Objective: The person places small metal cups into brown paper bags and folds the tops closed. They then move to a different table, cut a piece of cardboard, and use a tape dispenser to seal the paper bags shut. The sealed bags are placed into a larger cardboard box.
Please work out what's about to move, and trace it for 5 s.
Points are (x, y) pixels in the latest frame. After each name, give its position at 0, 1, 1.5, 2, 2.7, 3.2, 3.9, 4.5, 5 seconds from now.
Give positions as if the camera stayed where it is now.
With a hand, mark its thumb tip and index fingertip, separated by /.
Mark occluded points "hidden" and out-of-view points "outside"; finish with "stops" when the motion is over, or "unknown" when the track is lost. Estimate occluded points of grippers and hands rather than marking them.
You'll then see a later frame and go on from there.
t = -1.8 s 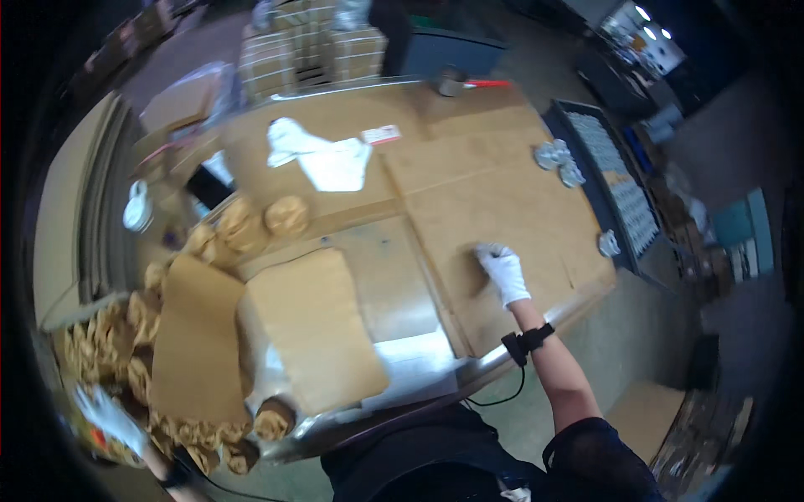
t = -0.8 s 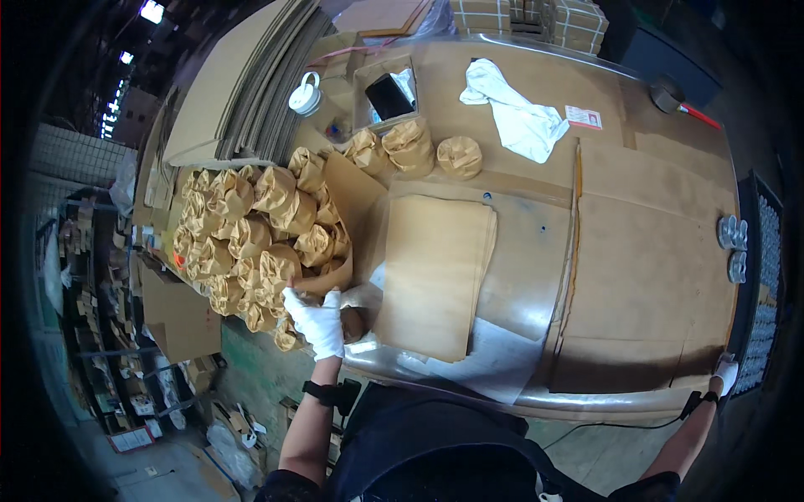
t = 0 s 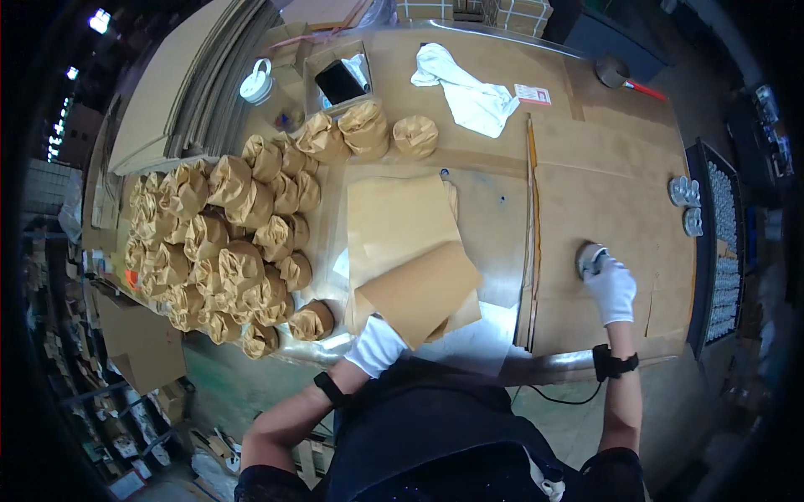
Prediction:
brown wrapping paper sheet: (417, 291) (411, 261) (413, 256) (419, 224) (411, 230) (392, 241) hidden hidden hidden
brown wrapping paper sheet: hidden hidden hidden hidden hidden (416, 266) (415, 264) (402, 259) (383, 261)
small metal cup: (590, 260) (440, 292) hidden hidden hidden hidden hidden hidden hidden
left hand: (421, 323)/(427, 308) (406, 341)/(416, 328) (394, 249)/(394, 231) (408, 224)/(394, 195) (400, 239)/(381, 214) (373, 254)/(361, 230) (116, 255)/(109, 253) (393, 342)/(400, 329) (379, 335)/(391, 317)
right hand: (592, 268)/(608, 269) (465, 285)/(469, 276) (404, 273)/(408, 239) (415, 240)/(415, 190) (429, 236)/(429, 217) (428, 268)/(436, 232) (470, 276)/(478, 281) (533, 244)/(533, 254) (684, 197)/(687, 198)

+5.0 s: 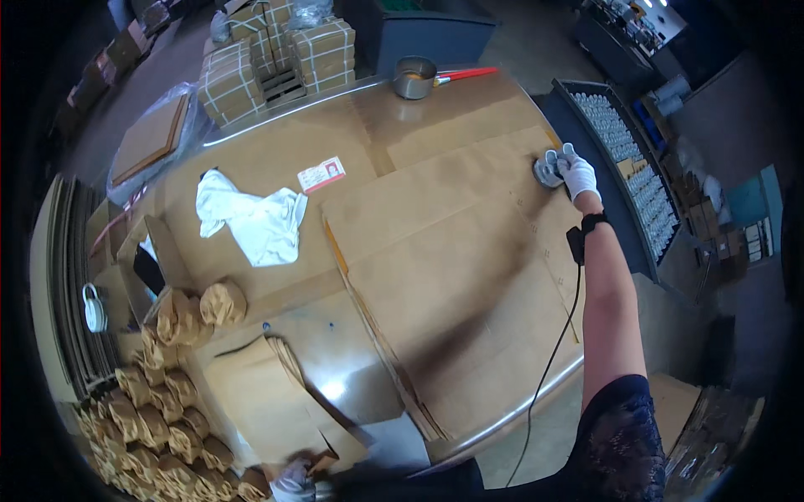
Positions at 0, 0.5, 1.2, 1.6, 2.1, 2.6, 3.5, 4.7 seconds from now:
brown wrapping paper sheet: (276, 412) (274, 408) (274, 416) (290, 407) (281, 411) (286, 414) (276, 386) (86, 435)
small metal cup: (575, 188) (575, 188) (569, 205) (426, 337) hidden hidden hidden hidden
small metal cup: (546, 172) (466, 271) (454, 321) stops
small metal cup: (562, 163) (482, 227) (456, 273) stops
left hand: (309, 478)/(309, 460) (310, 476)/(314, 465) (321, 477)/(321, 469) (341, 475)/(338, 462) (302, 465)/(296, 455) (300, 439)/(269, 406) (264, 393)/(248, 373) unknown
right hand: (557, 161)/(562, 158) (480, 256)/(486, 243) (563, 200)/(567, 199) (428, 345)/(423, 329) (302, 438)/(312, 431) (308, 436)/(278, 390) (297, 381)/(287, 363) (301, 436)/(286, 424)

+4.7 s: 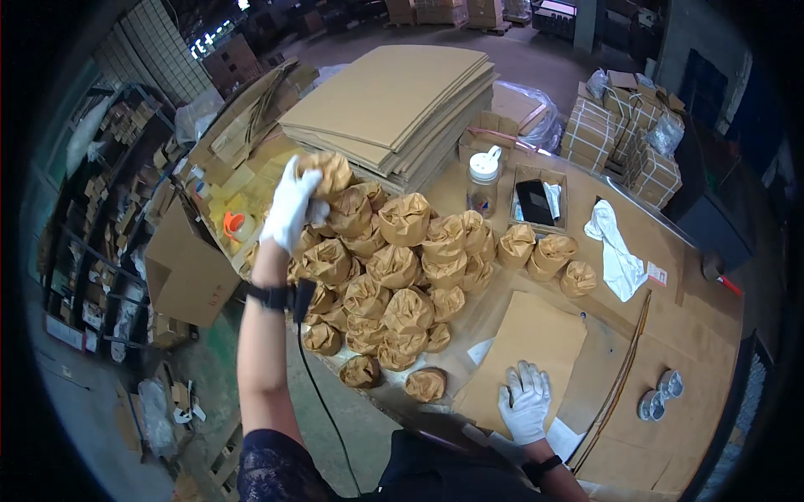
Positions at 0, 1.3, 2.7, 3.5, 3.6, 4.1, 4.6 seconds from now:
brown wrapping paper sheet: (525, 361) (517, 366) (541, 339) (536, 343) (527, 342) (469, 333) (465, 336)
left hand: (317, 171)/(301, 158) (496, 421)/(504, 413) (538, 341)/(537, 315) (528, 339)/(528, 319) (513, 338)/(518, 323) (456, 328)/(455, 313) (488, 427)/(503, 414)
right hand: (505, 390)/(513, 374) (641, 406)/(649, 411) (544, 360)/(560, 319) (544, 363)/(554, 350) (528, 364)/(541, 347) (529, 388)/(527, 375) (665, 387)/(674, 389)

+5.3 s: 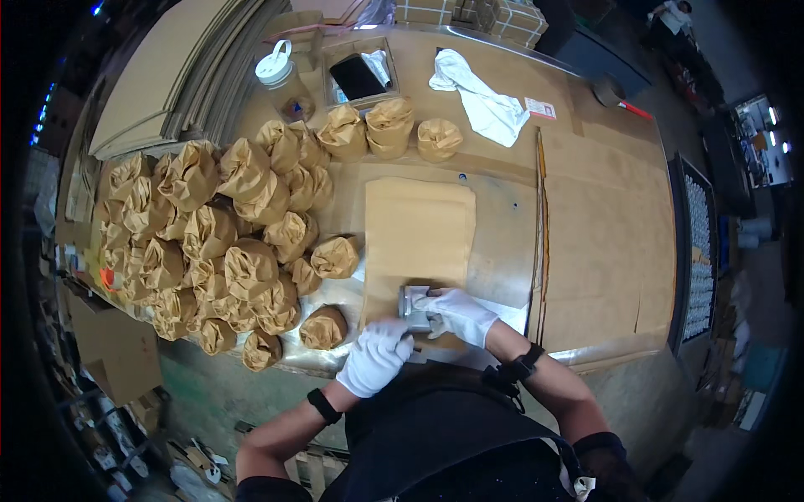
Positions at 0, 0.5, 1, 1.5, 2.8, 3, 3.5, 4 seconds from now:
brown wrapping paper sheet: (418, 257) (427, 270) (412, 228) (430, 233) (416, 289) (416, 289) hidden hidden
left hand: (407, 344)/(410, 326) (422, 294)/(423, 251) (388, 237)/(390, 210) (413, 237)/(400, 210) (333, 396)/(325, 379) (278, 426)/(274, 405) unknown
right hand: (417, 302)/(413, 301) (435, 295)/(432, 250) (423, 237)/(422, 205) (449, 238)/(442, 222) (340, 363)/(341, 367) (296, 396)/(299, 390) (218, 432)/(224, 421) (163, 430)/(168, 417)

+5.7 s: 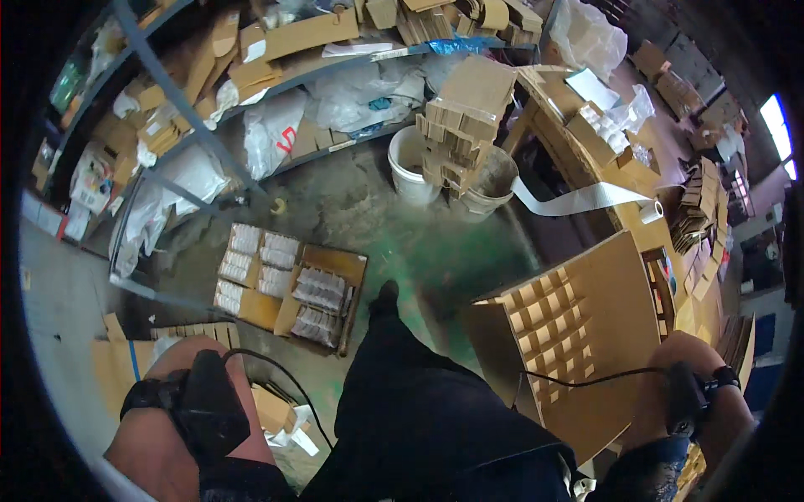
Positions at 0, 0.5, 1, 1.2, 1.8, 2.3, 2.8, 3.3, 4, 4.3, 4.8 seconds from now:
bundle of cardboard dividers: (470, 100) (470, 100) (470, 100) (479, 96) (510, 103) (574, 106) (603, 137) (633, 180) (665, 200) (674, 195) (674, 195)
roll of white labels: (651, 211) (651, 211) (651, 211) (651, 211) (651, 211) (646, 217) hidden hidden (626, 163) stops
small metal blade: hidden hidden hidden hidden (656, 199) (656, 199) (656, 199) (663, 215) (675, 242) (660, 230) (699, 206)
clear plastic binding strips: hidden (467, 110) (467, 110) (478, 115) (510, 133) (554, 127) (583, 136) (608, 163) (646, 215) (635, 231) (637, 226)
right hand: (680, 385)/(699, 335) (603, 95)/(611, 74) (587, 53)/(590, 68) (512, 89)/(518, 108) (537, 105)/(547, 127) (646, 206)/(647, 222) (646, 187)/(640, 196) (650, 222)/(645, 234) (671, 246)/(663, 246) (647, 233)/(656, 237) (685, 202)/(686, 211)

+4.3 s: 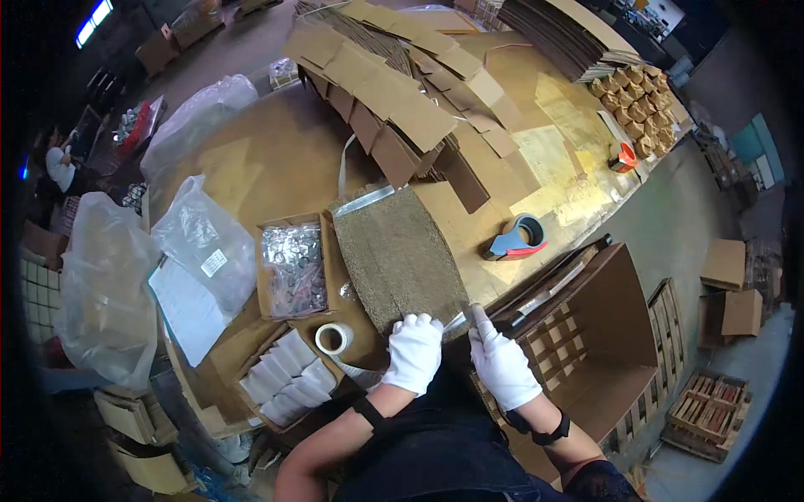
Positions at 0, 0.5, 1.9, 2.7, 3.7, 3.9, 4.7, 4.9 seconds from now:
small metal blade: (475, 314) (470, 234) (384, 197) (348, 195) (351, 204) stops
clear plastic binding strips: (450, 323) (441, 319) (375, 209) (229, 169) (337, 186) (286, 222) (529, 324) (529, 384)
white plastic strap: (344, 163) (344, 163) (344, 163) (344, 163) (352, 187) (374, 204) (551, 293) (572, 349)
left hand: (436, 336)/(430, 332) (428, 320)/(430, 327) (369, 212)/(361, 201) (133, 155)/(142, 147) (338, 200)/(344, 200) (339, 259)/(348, 255) (373, 291)/(372, 265) (374, 229)/(368, 220)
right hand: (473, 338)/(476, 308) (456, 290)/(455, 250) (386, 210)/(390, 201) (357, 221)/(360, 205) (364, 190)/(365, 184) (404, 148)/(400, 149) (519, 318)/(500, 330) (538, 369)/(521, 380)

